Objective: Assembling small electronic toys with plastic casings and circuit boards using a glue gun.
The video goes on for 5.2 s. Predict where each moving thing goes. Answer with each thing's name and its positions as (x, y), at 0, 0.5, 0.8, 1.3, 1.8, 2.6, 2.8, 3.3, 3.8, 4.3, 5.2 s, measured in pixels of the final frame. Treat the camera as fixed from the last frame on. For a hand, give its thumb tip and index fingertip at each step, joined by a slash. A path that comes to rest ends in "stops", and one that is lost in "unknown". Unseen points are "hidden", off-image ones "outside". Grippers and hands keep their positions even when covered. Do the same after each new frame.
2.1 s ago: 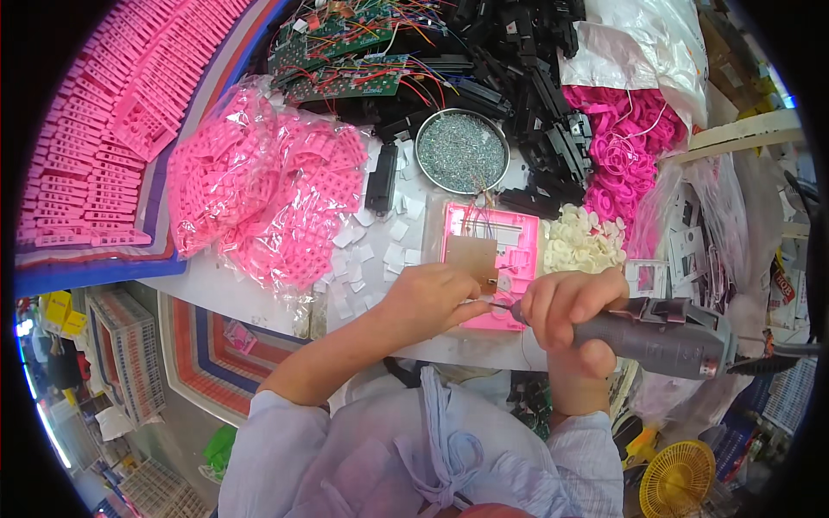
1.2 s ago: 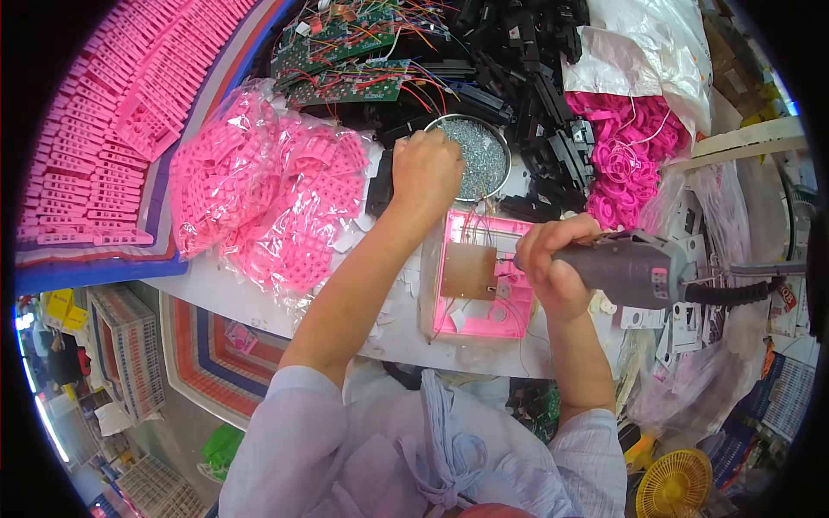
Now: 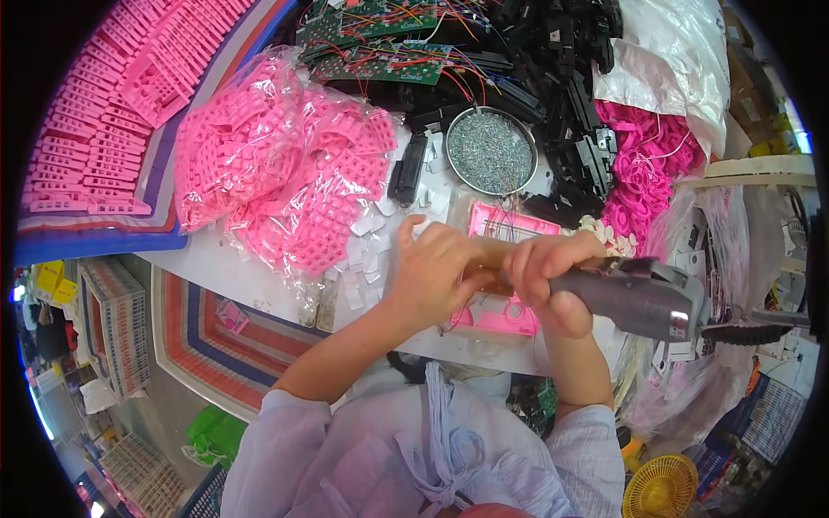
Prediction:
gray electric screwdriver: (622, 297) (582, 267) (579, 239) (657, 146) stops
small orange wired circuit board: hidden hidden hidden (487, 285) (489, 288) (490, 290) (492, 291) (488, 286) (485, 293) (480, 296) (471, 299)
left hand: (480, 275)/(479, 257) (454, 306)/(455, 299) (465, 311)/(474, 306) (476, 295)/(479, 286) (474, 294)/(480, 282) (475, 295)/(480, 286) (472, 295)/(479, 287) (475, 295)/(476, 289) (475, 292)/(475, 289) (475, 293)/(483, 281) (438, 325)/(434, 308)
right hand: (554, 305)/(550, 266) (494, 270)/(507, 248) (496, 254)/(505, 222) (501, 290)/(499, 285) (498, 295)/(502, 290) (498, 299)/(504, 294) (501, 300)/(506, 294) (498, 293)/(503, 280) (493, 307)/(498, 300) (485, 314)/(487, 307) (486, 326)/(481, 300)

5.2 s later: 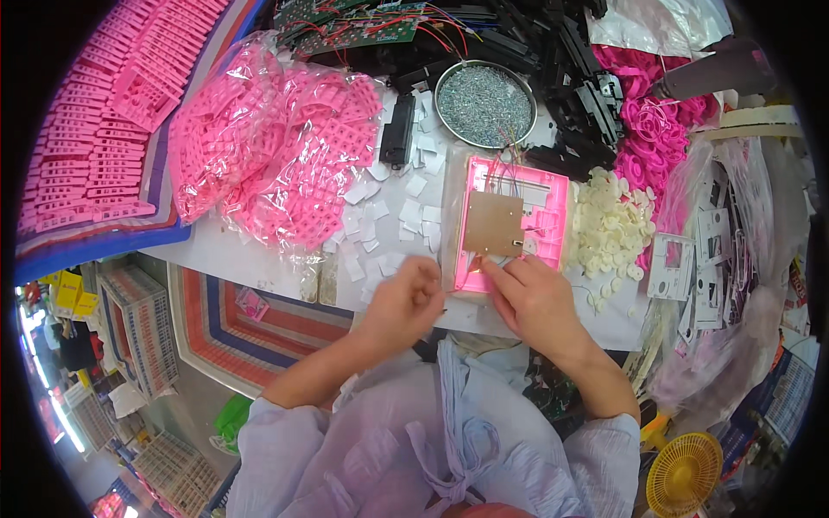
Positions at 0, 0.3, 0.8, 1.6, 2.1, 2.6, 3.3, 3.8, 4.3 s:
left hand: (444, 293)/(439, 275) (455, 256)/(474, 245) (500, 279)/(508, 272) (506, 303)/(520, 292) (499, 305)/(526, 294) (500, 307)/(522, 292) (498, 308)/(528, 293) (502, 171)/(492, 150) (500, 169)/(498, 161)
right hand: (496, 291)/(488, 263) (486, 302)/(480, 263) (514, 300)/(524, 274) (540, 302)/(541, 290) (535, 302)/(542, 292) (533, 299)/(541, 290) (534, 225)/(544, 212) (515, 203)/(520, 196) (488, 262)/(474, 239)

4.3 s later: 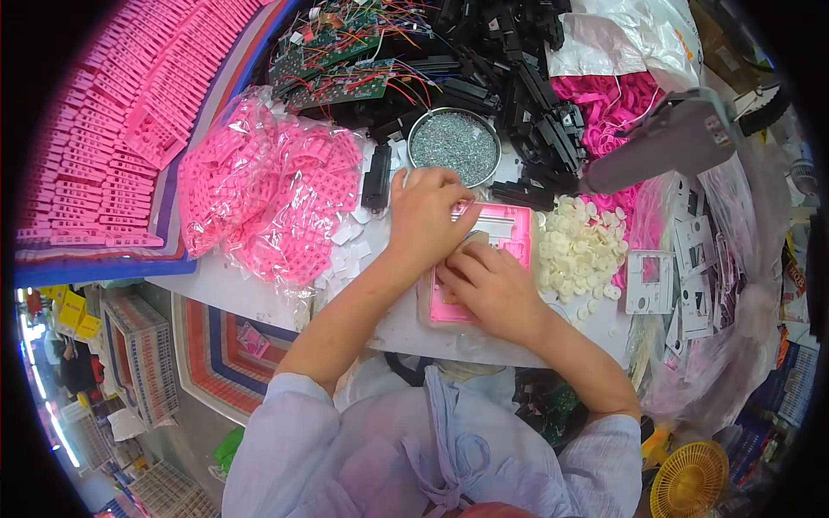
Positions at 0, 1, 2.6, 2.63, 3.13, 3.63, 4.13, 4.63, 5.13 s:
left hand: (469, 207)/(467, 199) (472, 224)/(470, 219) (488, 233)/(490, 223) (489, 233)/(491, 223) (483, 230)/(488, 224) (490, 228)/(488, 223) (476, 229)/(468, 223) (472, 227)/(465, 222) (474, 234)/(473, 222)
right hand: (462, 292)/(447, 272) (497, 249)/(498, 244) (509, 269)/(505, 251) (509, 270)/(505, 251) (506, 272)/(505, 253) (503, 269)/(497, 240) (506, 267)/(507, 249) stops

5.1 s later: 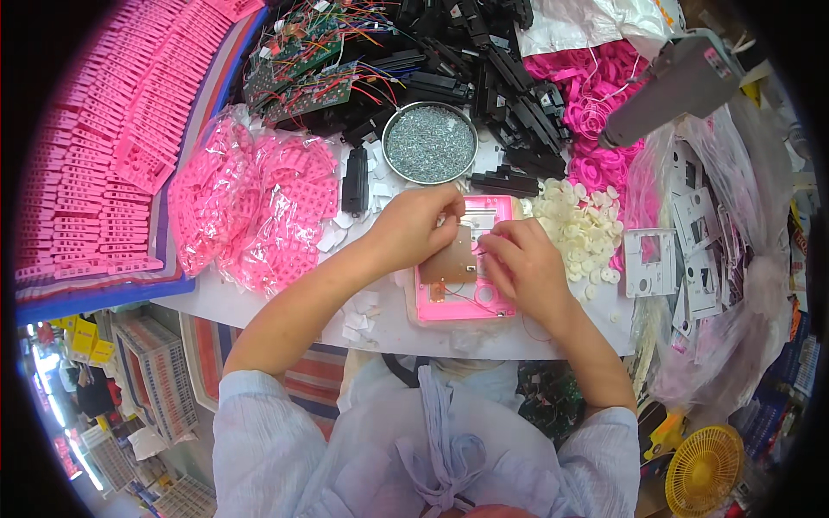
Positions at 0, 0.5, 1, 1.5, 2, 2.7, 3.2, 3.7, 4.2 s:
left hand: (456, 229)/(455, 216) (469, 234)/(467, 227) (470, 230)/(466, 229) (468, 229)/(467, 223) (459, 227)/(461, 222) (429, 175)/(415, 172) (445, 210)/(441, 203) (457, 242)/(459, 235) (455, 242)/(457, 235)
right hand: (491, 258)/(489, 243) (494, 260)/(491, 245) (504, 264)/(500, 245) (489, 262)/(486, 247) (489, 264)/(483, 238) (496, 269)/(485, 239) (465, 216)/(461, 203) (480, 260)/(467, 216) (498, 258)/(486, 208)

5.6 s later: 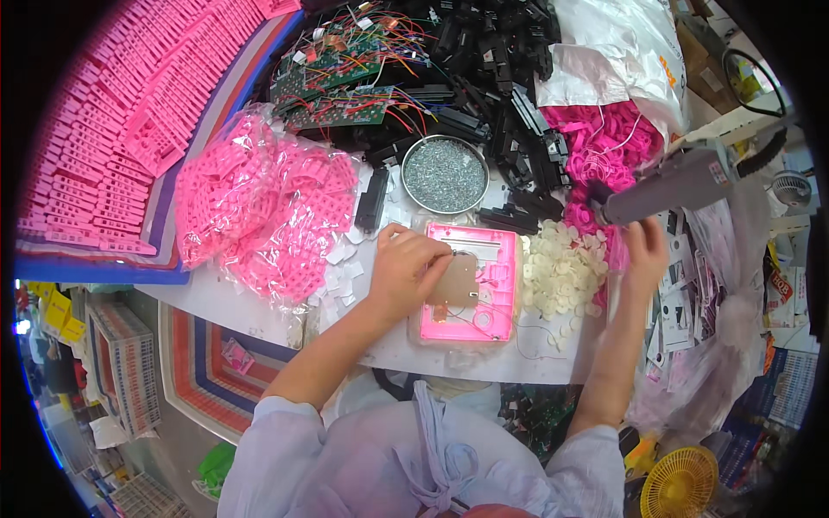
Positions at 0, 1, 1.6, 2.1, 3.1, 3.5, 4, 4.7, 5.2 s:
gray electric screwdriver: (674, 184) (674, 184) (674, 184) (674, 184) (674, 184) (674, 184) (627, 153) (630, 321) (616, 330)
black plastic slot mechanism: hidden (467, 271) (485, 313) (463, 279) (447, 287) (456, 281) (469, 277) stops
left hand: (448, 259)/(445, 257) (444, 255)/(441, 247) (448, 268)/(446, 260) (446, 271)/(446, 263) (455, 267)/(449, 260) (459, 263)/(450, 259) (458, 175)/(449, 170) (473, 305)/(472, 297) (468, 313)/(468, 301)
right hand: (631, 222)/(637, 209) (494, 298)/(491, 260) (509, 323)/(497, 293) (482, 299)/(480, 265) (477, 296)/(471, 277) (488, 300)/(482, 265) (591, 174)/(584, 127) (563, 330)/(570, 285) (557, 346)/(557, 303)

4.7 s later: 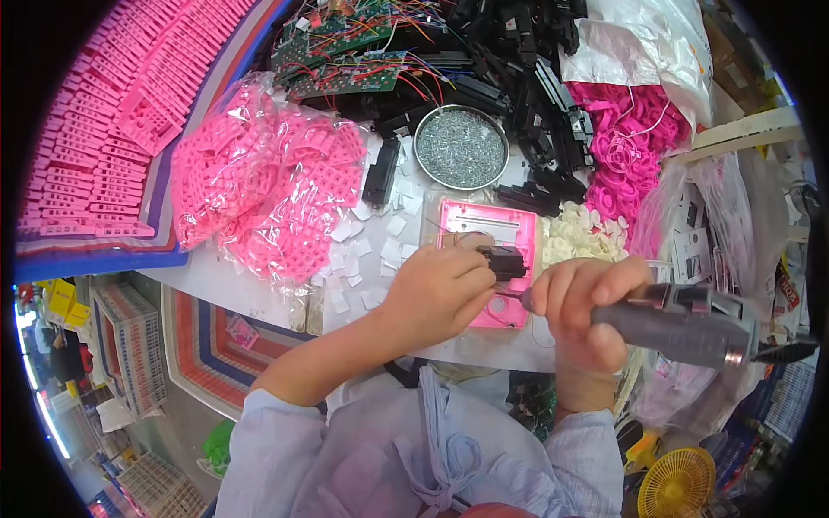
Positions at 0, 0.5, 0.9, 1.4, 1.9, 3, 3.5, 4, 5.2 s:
gray electric screwdriver: (654, 324) (638, 333) (640, 295) (623, 278) (605, 282) (643, 115) (643, 115) (643, 115) (649, 276)
black plastic slot mechanism: (495, 264) (495, 264) (486, 264) (486, 261) (478, 264) (493, 224) (484, 220) stops
left hand: (489, 292)/(489, 283) (483, 299)/(484, 288) (467, 287)/(472, 253) (467, 288)/(479, 257) (473, 291)/(475, 254) (472, 267)/(450, 211) (472, 279)/(475, 226) (466, 155)/(460, 149) (498, 266)/(498, 256)
right hand: (594, 338)/(604, 286) (587, 357)/(591, 306) (577, 295)/(589, 250) (555, 277)/(568, 235) (519, 272)/(536, 243) (509, 230)/(510, 217) (509, 240)/(509, 214) (567, 244)/(573, 202) (578, 275)/(599, 227)

